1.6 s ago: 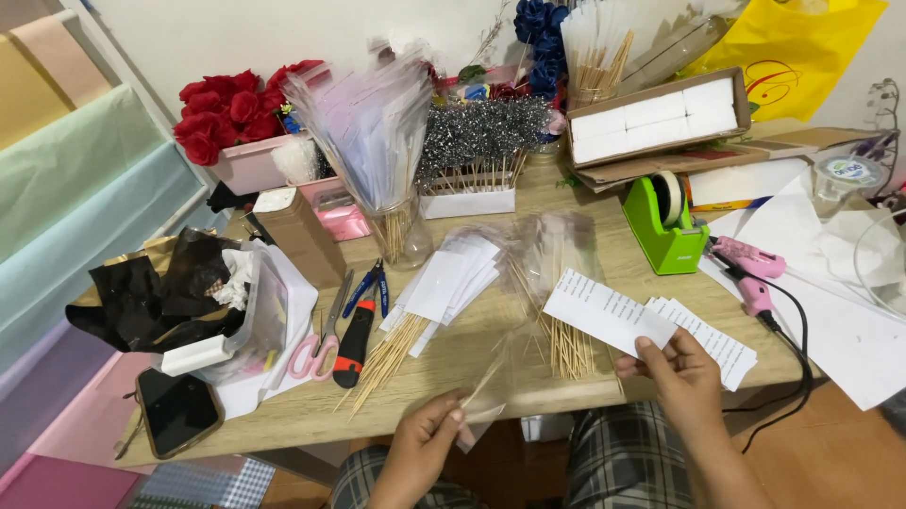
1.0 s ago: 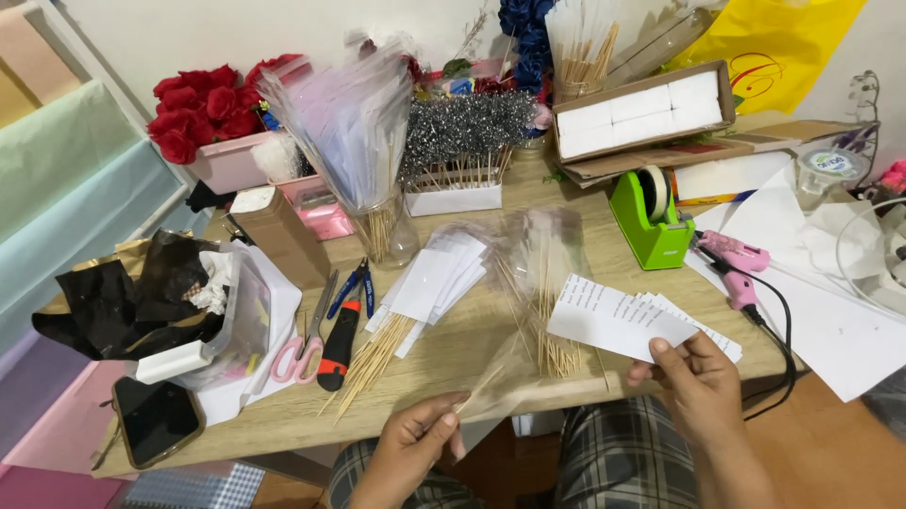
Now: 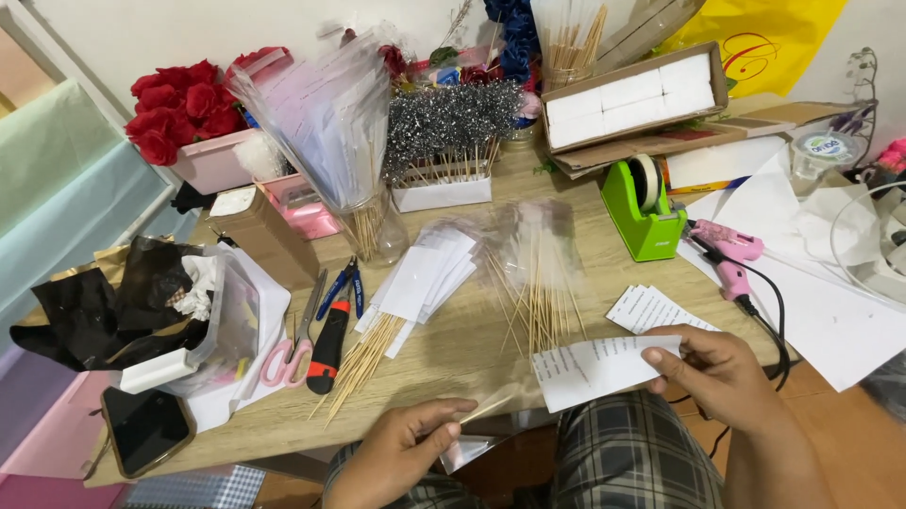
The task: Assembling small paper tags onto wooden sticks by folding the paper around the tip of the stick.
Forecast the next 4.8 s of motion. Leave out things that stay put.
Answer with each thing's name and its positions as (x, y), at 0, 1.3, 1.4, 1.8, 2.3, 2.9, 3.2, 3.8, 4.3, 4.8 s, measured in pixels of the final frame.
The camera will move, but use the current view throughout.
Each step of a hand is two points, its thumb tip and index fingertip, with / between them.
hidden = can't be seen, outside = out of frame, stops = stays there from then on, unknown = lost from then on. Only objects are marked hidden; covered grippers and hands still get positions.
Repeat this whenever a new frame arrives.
printed paper slip: (604, 369) (546, 415) (548, 418) (539, 423) (537, 422) (543, 419) (533, 393) (410, 286) stops
wooden stick with clear sleeve: (507, 399) (539, 418) (541, 420) (535, 424) (533, 423) (537, 420) (527, 395) (395, 310) stops
left hand: (457, 427)/(477, 404) (491, 441)/(486, 465) (491, 440)/(479, 459) (500, 437)/(504, 439) (505, 433)/(514, 418) (488, 421)/(477, 438) (475, 405)/(469, 421) (419, 329)/(337, 314) (469, 343)/(449, 314) (526, 365)/(545, 356)
right hand: (651, 359)/(637, 353) (609, 401)/(599, 375) (615, 403)/(600, 378) (605, 421)/(587, 388) (591, 408)/(599, 403) (597, 407)/(599, 397) (596, 382)/(596, 384) (649, 340)/(764, 248) (643, 327)/(671, 288) (660, 337)/(660, 331)

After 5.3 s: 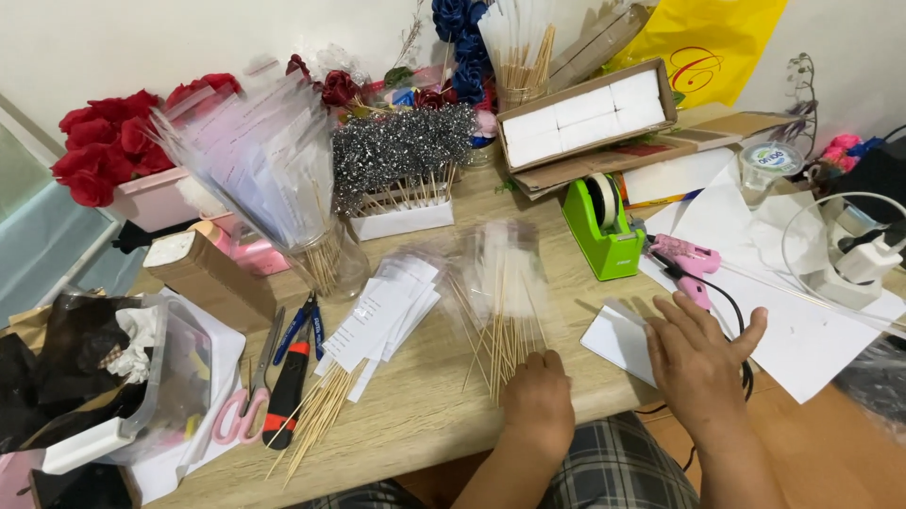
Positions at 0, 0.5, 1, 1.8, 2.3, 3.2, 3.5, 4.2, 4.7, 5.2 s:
printed paper slip: (626, 339) (657, 324) (673, 331) (702, 336) (738, 320) (717, 357) (669, 351) (586, 326) (577, 328) (592, 324)
wooden stick with clear sleeve: hidden hidden hidden (539, 287) (519, 290) (441, 386) (442, 396) (405, 415) (414, 395) (445, 396)
left hand: (563, 377)/(547, 364) (526, 397)/(520, 366) (535, 382)/(533, 370) (523, 351)/(525, 338) (504, 371)/(513, 371) (401, 429)/(403, 420) (393, 437)/(395, 435) (354, 459)/(363, 441) (358, 448)/(372, 430) (388, 439)/(402, 423)
right hand: (652, 327)/(651, 331) (684, 334)/(677, 321) (713, 337)/(704, 328) (740, 345)/(730, 338) (760, 334)/(766, 333) (679, 363)/(688, 347) (638, 361)/(648, 345) (576, 352)/(580, 338) (579, 351)/(576, 340) (594, 348)/(605, 323)

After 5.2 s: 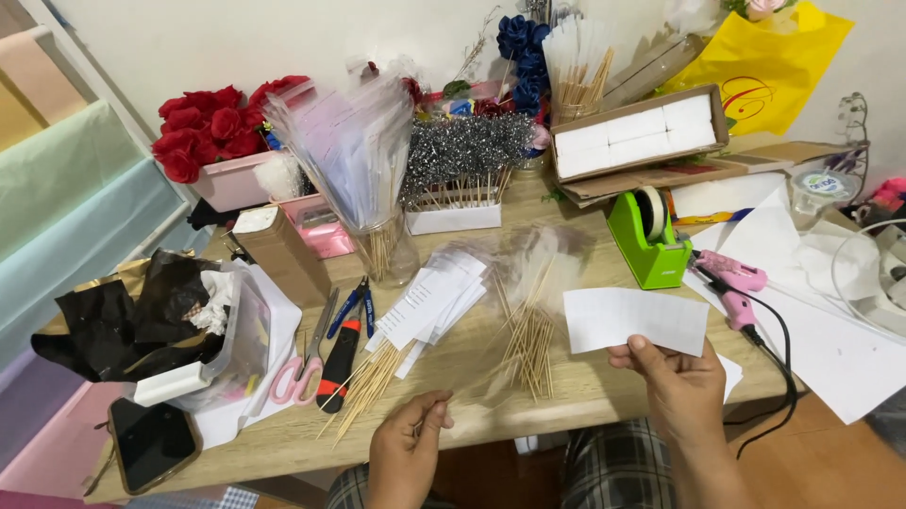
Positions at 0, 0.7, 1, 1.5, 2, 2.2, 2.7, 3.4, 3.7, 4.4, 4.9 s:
printed paper slip: (636, 320) (678, 335) (680, 336) (658, 334) (665, 332) (659, 336) (661, 338) (644, 358) (627, 367) (619, 378) (598, 380)
wooden stick with clear sleeve: (491, 375) (523, 386) (526, 383) (522, 383) (525, 381) (529, 384) (527, 387) (533, 404) (537, 409) (545, 407) (555, 403)
left hand: (438, 406)/(450, 395) (477, 406)/(488, 395) (483, 409)/(494, 397) (473, 411)/(483, 399) (470, 408)/(480, 396) (475, 412)/(487, 399) (472, 415)/(482, 400) (483, 420)/(491, 407) stops
right hand: (636, 341)/(648, 319) (678, 348)/(681, 346) (678, 351)/(687, 343) (662, 354)/(673, 334) (677, 353)/(715, 304) (666, 355)/(673, 336) (670, 354)/(676, 340) (698, 355)/(713, 340) (685, 358)/(697, 349) (679, 366)/(691, 358) (666, 374)/(681, 359)

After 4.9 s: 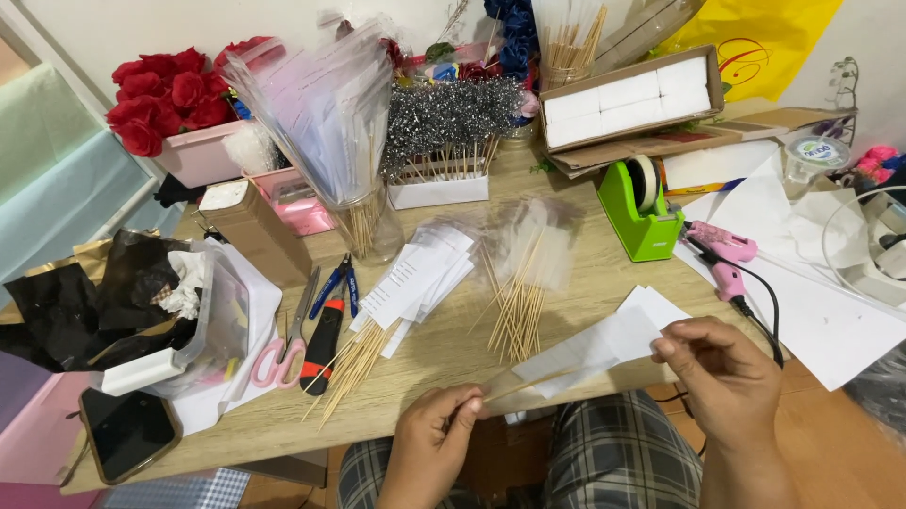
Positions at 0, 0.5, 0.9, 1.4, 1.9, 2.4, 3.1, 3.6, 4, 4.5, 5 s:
printed paper slip: (589, 355) (578, 364) (560, 381) (545, 386) (538, 383) (431, 287) (394, 287) stops
wooden stick with clear sleeve: (545, 379) (550, 381) (548, 389) (538, 392) (533, 389) (414, 311) (380, 311) stops
mostly blank paper slip: hidden hidden hidden hidden hidden hidden hidden hidden hidden (664, 321) (686, 319)
wooden stick with clear sleeve: hidden hidden hidden hidden hidden hidden hidden hidden hidden (489, 277) (520, 257)
left hand: (476, 401)/(486, 388) (481, 403)/(495, 402) (492, 411)/(502, 402) (489, 409)/(495, 398) (486, 406)/(492, 393) (401, 355)/(396, 332) (518, 324)/(507, 327) (510, 316)/(505, 315) (504, 312)/(505, 310) (490, 317)/(492, 325) (479, 307)/(485, 301)
right hand: (658, 348)/(673, 333) (648, 360)/(660, 347) (642, 383)/(634, 361) (631, 398)/(619, 365) (618, 396)/(607, 369) (627, 341)/(631, 314) (642, 341)/(642, 332) (656, 334)/(650, 305) (644, 338)/(646, 339) (646, 341)/(646, 332) (685, 306)/(690, 304)

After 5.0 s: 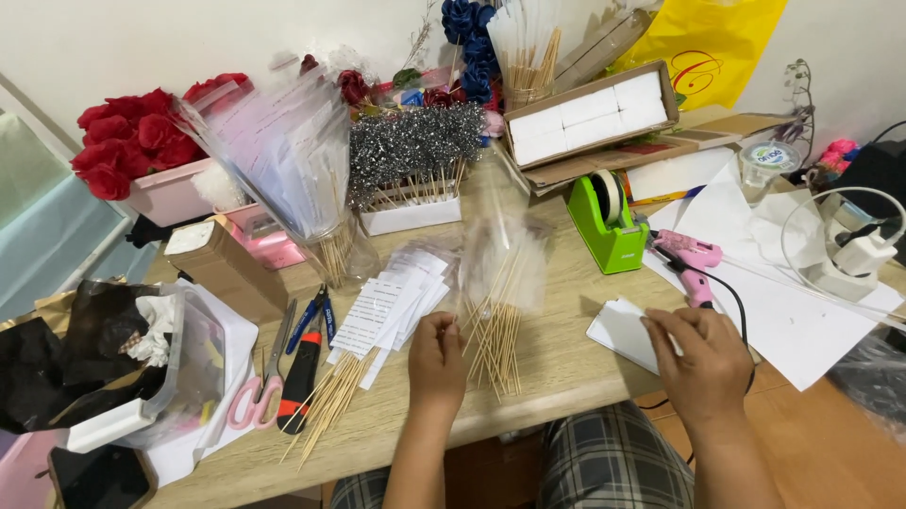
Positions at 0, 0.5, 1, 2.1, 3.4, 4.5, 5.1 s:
mostly blank paper slip: (651, 328) (590, 367) (523, 386) (609, 332) (602, 323) (590, 335) (585, 344)
wooden stick with clear sleeve: (488, 276) (524, 295) (532, 345) (491, 415) (456, 398) (465, 403) (469, 412)
left hand: (451, 329)/(458, 322) (478, 400)/(485, 391) (507, 437)/(506, 392) (454, 445)/(467, 431) (414, 439)/(418, 409) (417, 438)/(418, 410) (422, 442)/(423, 415)
right hand: (649, 315)/(654, 312) (608, 357)/(596, 316) (542, 382)/(538, 382) (634, 329)/(640, 313) (630, 333)/(634, 322) (621, 350)/(639, 293) (620, 358)/(639, 301)

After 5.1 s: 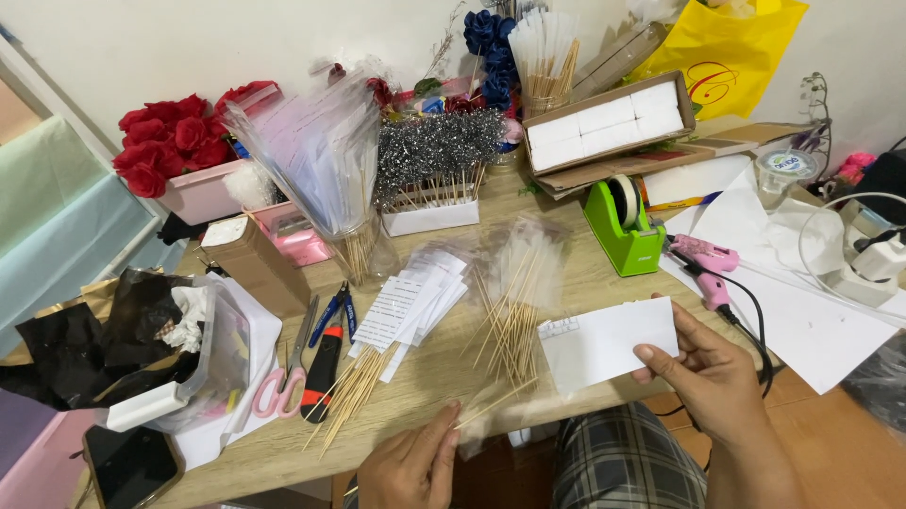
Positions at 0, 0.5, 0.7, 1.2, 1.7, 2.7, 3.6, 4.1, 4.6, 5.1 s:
mostly blank paper slip: (609, 344) (597, 357) (603, 353) (594, 364) (596, 367) (556, 393) (536, 390) (542, 389) (539, 391) (310, 303)
wooden stick with clear sleeve: (497, 403) (508, 406) (505, 407) (509, 408) (514, 409) (526, 414) (516, 405) (521, 403) (526, 409) (306, 321)
left hand: (451, 430)/(453, 404) (468, 433)/(453, 394) (465, 433)/(450, 393) (469, 430)/(451, 389) (475, 432)/(454, 391) (485, 439)/(463, 398) (475, 430)/(454, 392) (479, 428)/(458, 389) (483, 434)/(461, 392) (295, 372)/(292, 362)
right hand: (644, 357)/(662, 303) (633, 372)/(646, 317) (639, 360)/(652, 307) (628, 367)/(634, 313) (633, 368)/(647, 324) (619, 384)/(619, 359) (609, 387)/(603, 364) (619, 398)/(609, 368) (629, 407)/(608, 375) (593, 356)/(590, 332)

